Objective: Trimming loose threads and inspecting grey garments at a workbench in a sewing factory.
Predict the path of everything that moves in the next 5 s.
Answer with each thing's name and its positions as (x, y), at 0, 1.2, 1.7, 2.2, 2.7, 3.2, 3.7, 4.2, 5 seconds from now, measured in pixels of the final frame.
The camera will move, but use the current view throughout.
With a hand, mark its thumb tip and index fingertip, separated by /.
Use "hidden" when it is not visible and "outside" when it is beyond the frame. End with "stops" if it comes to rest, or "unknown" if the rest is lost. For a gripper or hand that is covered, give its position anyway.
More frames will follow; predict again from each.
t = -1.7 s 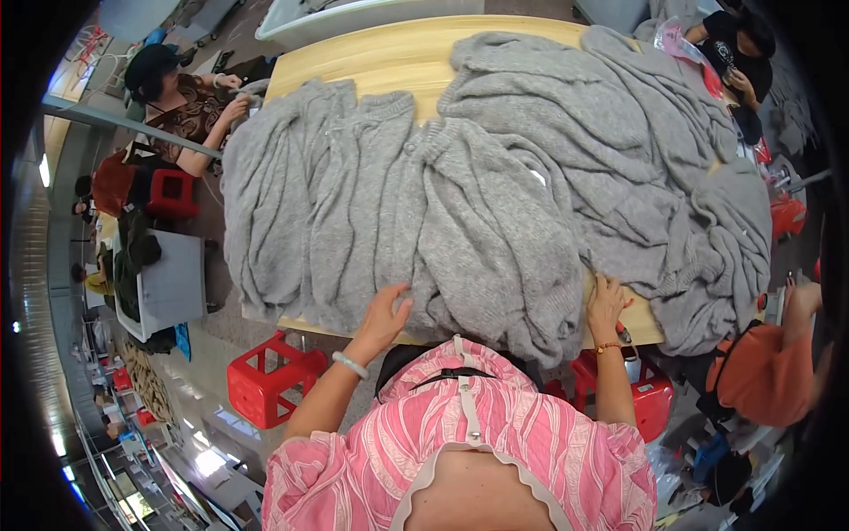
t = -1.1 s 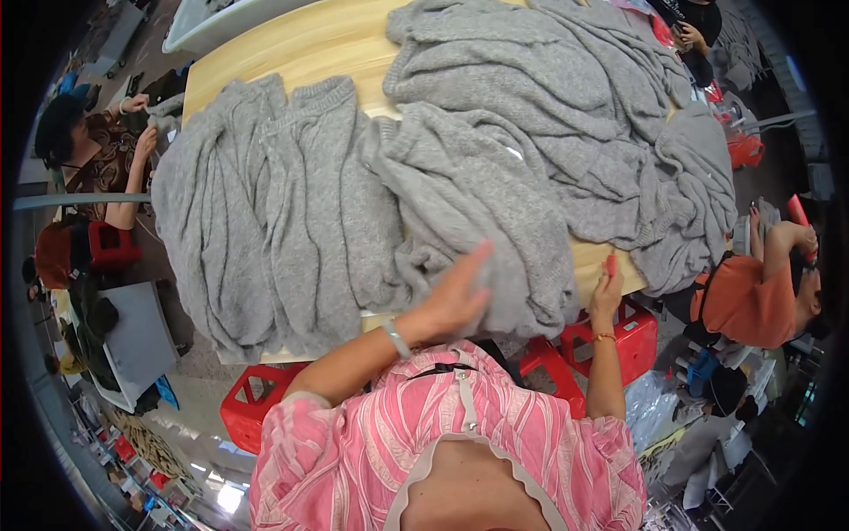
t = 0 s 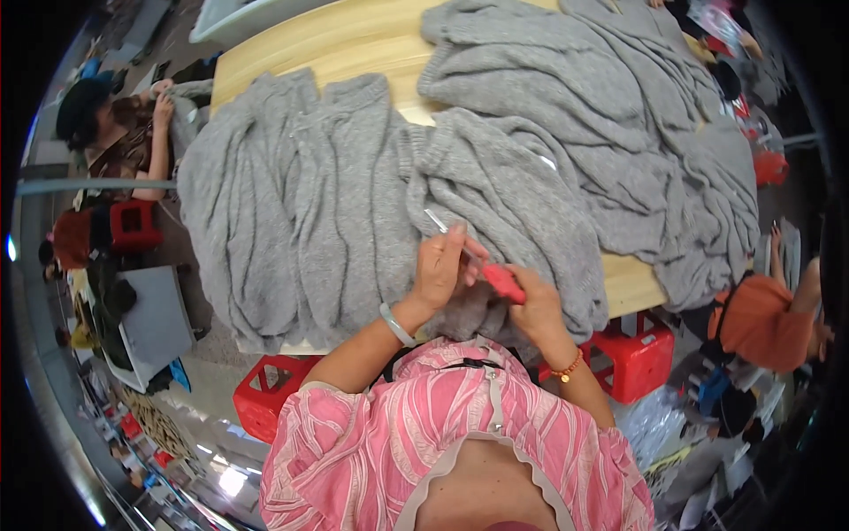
red air blow gun with metal nozzle: (496, 277) (591, 231) (640, 255) (621, 271) (615, 269) (619, 246) (629, 245) (627, 273) (643, 232)
bunch of grey knit cardigans: (511, 212) (527, 242) (565, 227) (559, 231) (549, 224) (551, 216) (543, 220) (548, 225) (536, 229)
left hand: (460, 230)/(469, 250) (435, 205)/(426, 205) (556, 131)/(534, 102) (578, 165)/(587, 132) (572, 175)/(575, 149) (588, 143)/(589, 111) (579, 166)/(583, 143) (565, 198)/(568, 177) (468, 185)/(446, 173)
right hand: (511, 293)/(514, 262) (599, 252)/(604, 234) (638, 270)/(643, 264) (629, 295)/(634, 278) (621, 288)/(624, 275) (625, 266)/(629, 253) (629, 262)/(636, 254) (626, 292)/(627, 277) (637, 251)/(641, 240)

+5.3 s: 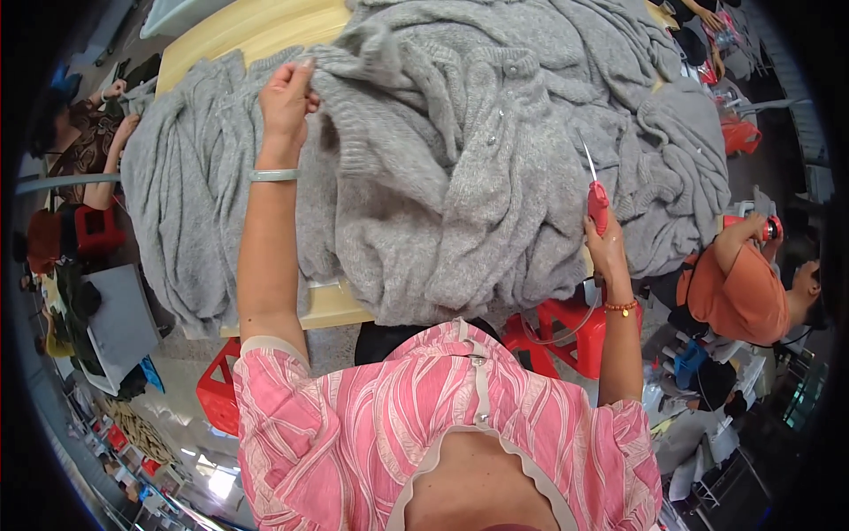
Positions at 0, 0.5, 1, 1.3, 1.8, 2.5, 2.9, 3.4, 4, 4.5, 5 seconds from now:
red air blow gun with metal nozzle: (597, 202) (591, 207) (585, 203) (584, 206) (582, 192) (316, 134) (149, 140) (297, 117) (281, 173) (576, 138) (621, 170)
bunch of grey knit cardigans: (464, 186) (461, 190) (447, 192) (456, 191) (456, 181) (311, 165) (111, 173) (210, 182) (220, 162) (192, 160) (192, 160)
grey knit buttoned cardigan: (475, 21) (475, 21) (475, 21) (475, 21) (475, 21) (475, 21) (475, 21) (475, 21) (475, 21) (475, 21) (519, 94)
left hand: (318, 67)/(318, 75) (369, 200)/(349, 182) (396, 54)/(407, 43) (484, 209)/(487, 161) (422, 213)/(384, 184) (256, 207)/(271, 179) (81, 191)/(96, 174) (186, 166)/(148, 160) (188, 163)/(158, 163) (293, 92)/(286, 56) (508, 151)/(513, 104)
right hand: (587, 219)/(592, 208) (583, 221)/(588, 209) (577, 217)/(582, 206) (576, 221)/(582, 209) (570, 212)/(570, 206) (336, 183)/(323, 155) (136, 173)/(141, 173) (285, 136)/(292, 133) (276, 194)/(278, 202) (576, 153)/(584, 162) (614, 178)/(612, 182)

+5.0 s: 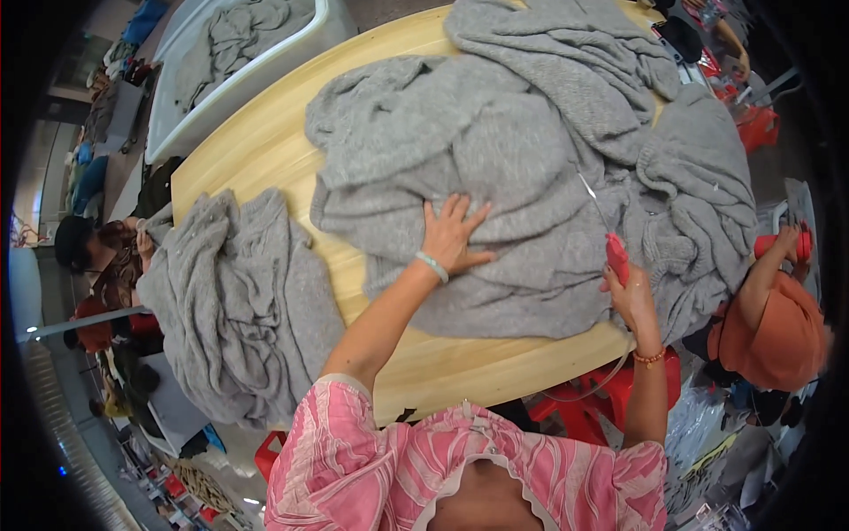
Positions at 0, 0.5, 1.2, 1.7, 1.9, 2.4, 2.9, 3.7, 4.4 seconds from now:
red air blow gun with metal nozzle: (616, 255) (531, 272) (454, 336) (460, 358) (465, 323) (498, 252) (546, 277) (554, 342) (546, 308)
grey knit buttoned cardigan: (478, 212) (447, 275) (458, 266) (458, 273) (449, 273) (451, 291) (467, 289) (462, 288) (471, 296)
grey knit buttoned cardigan: (358, 96) (341, 173) (350, 172) stops
left hand: (491, 258)/(487, 204) (454, 362)/(454, 323) (436, 266)/(432, 236) (413, 292)/(410, 264) (393, 300)/(389, 275) (481, 388)/(492, 377) (376, 335)/(361, 309) (501, 336)/(498, 332) (344, 230)/(334, 220)
right hand: (607, 269)/(608, 269) (534, 292)/(543, 276) (464, 352)/(470, 343) (472, 374)/(478, 361) (477, 349)/(480, 335) (500, 269)/(496, 240) (547, 295)/(546, 265) (547, 359)/(547, 329) (544, 323)/(541, 293)

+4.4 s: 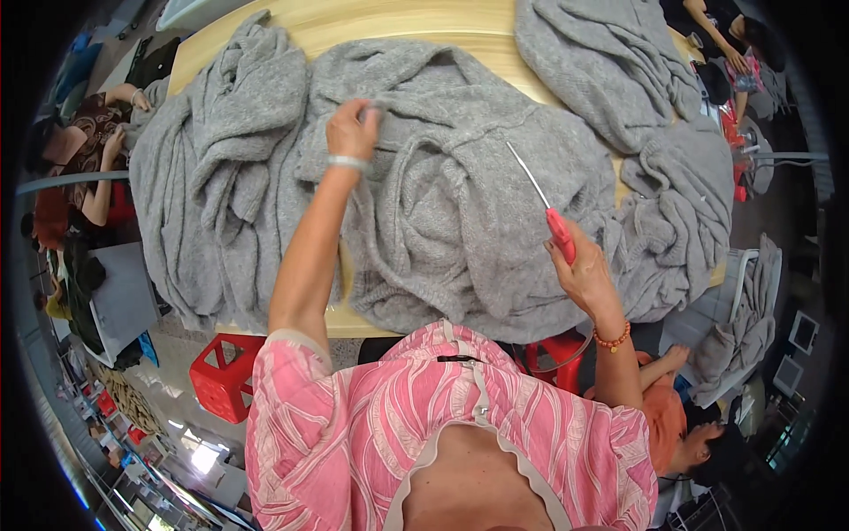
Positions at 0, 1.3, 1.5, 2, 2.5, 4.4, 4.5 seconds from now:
red air blow gun with metal nozzle: (558, 231) (518, 302) (508, 337) (435, 286) (482, 276) (639, 282) (606, 282)
grey knit buttoned cardigan: (478, 212) (496, 229) (488, 230) (496, 225) (527, 257) (521, 242) (495, 240)
left hand: (379, 112)/(370, 101) (483, 230)/(498, 197) (468, 237)/(487, 208) (384, 234)/(402, 215) (454, 324)/(462, 274) (465, 222)/(455, 179) (416, 249)/(401, 208)
right hand: (554, 244)/(557, 217) (517, 322)/(526, 314) (504, 357)/(514, 346) (428, 306)/(450, 286) (468, 299)/(488, 269) (632, 285)/(639, 271) (602, 287)/(610, 267)

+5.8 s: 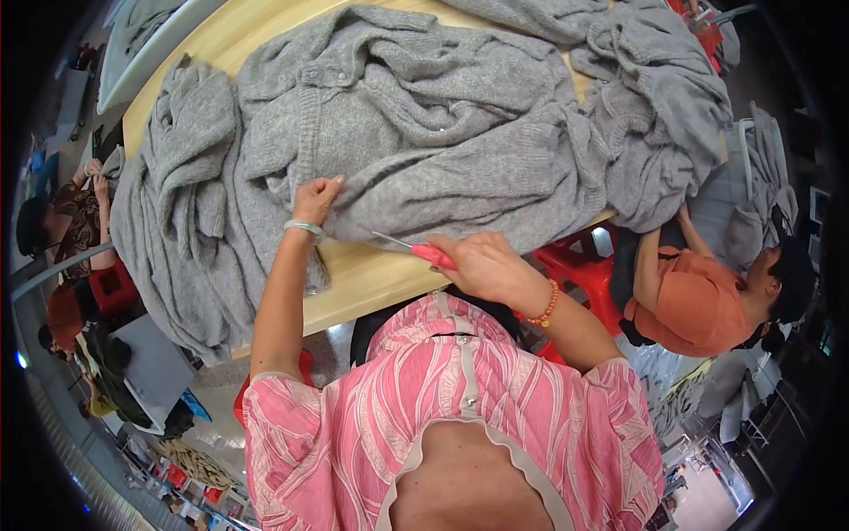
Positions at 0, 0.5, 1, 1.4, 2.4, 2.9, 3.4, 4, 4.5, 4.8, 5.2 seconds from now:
red air blow gun with metal nozzle: (430, 254) (493, 231) (492, 229) (453, 248) (431, 48) (586, 133) (524, 184) (452, 152) (428, 164) (446, 160) (486, 191)
grey knit buttoned cardigan: (444, 159) (444, 157) (441, 153) (441, 157) (434, 168) (432, 160) (434, 158) (428, 157) (429, 154) (428, 156) (423, 171)
left hand: (341, 179)/(343, 187) (343, 192)/(351, 171) (378, 167)/(378, 161) (371, 167)/(378, 170) (320, 95)/(327, 83) (311, 151)/(321, 135) (401, 155)/(393, 121) (392, 154)/(387, 125) (313, 113)/(298, 99) (317, 140)/(317, 126) (336, 213)/(334, 202)
right hand: (446, 262)/(440, 235) (496, 242)/(495, 211) (495, 240)/(495, 211) (460, 259)/(461, 243) (446, 61)/(443, 49) (591, 139)/(583, 114) (533, 187)/(523, 163) (456, 163)/(459, 152) (436, 174)/(436, 156) (449, 173)/(441, 151) (487, 201)/(482, 178)

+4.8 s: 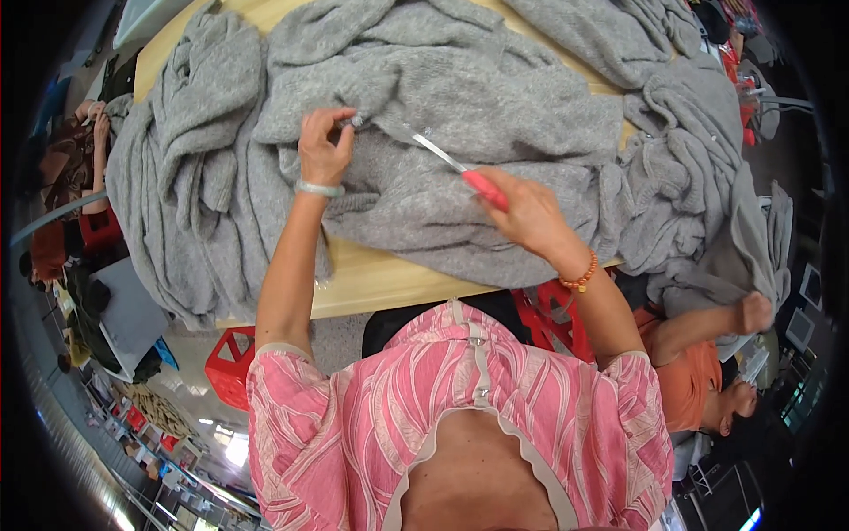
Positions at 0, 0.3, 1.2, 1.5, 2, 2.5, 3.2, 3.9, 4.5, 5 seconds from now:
red air blow gun with metal nozzle: (482, 186) (512, 224) (566, 254) (569, 247) (507, 163) (524, 137) (619, 202) (610, 207) (611, 243) (519, 125)
grey knit buttoned cardigan: (451, 159) (441, 171) (454, 193) (228, 300) (129, 274) (146, 229) stops
grey knit buttoned cardigan: (371, 27) (371, 27) (371, 27) (371, 27) (371, 27) (433, 106) (507, 135) (490, 134) (498, 118) (489, 107)
left hand: (344, 128)/(347, 113) (348, 207)/(349, 195) (296, 274)/(278, 261) (93, 310)/(86, 290) unknown
right hand: (482, 201)/(478, 175) (510, 234)/(511, 209) (552, 263)/(562, 239) (561, 256)/(570, 232) (505, 178)/(509, 152) (522, 149)/(526, 122) (608, 209)/(615, 184) (596, 224)/(599, 188) (603, 252)/(611, 230) (522, 140)/(530, 135)

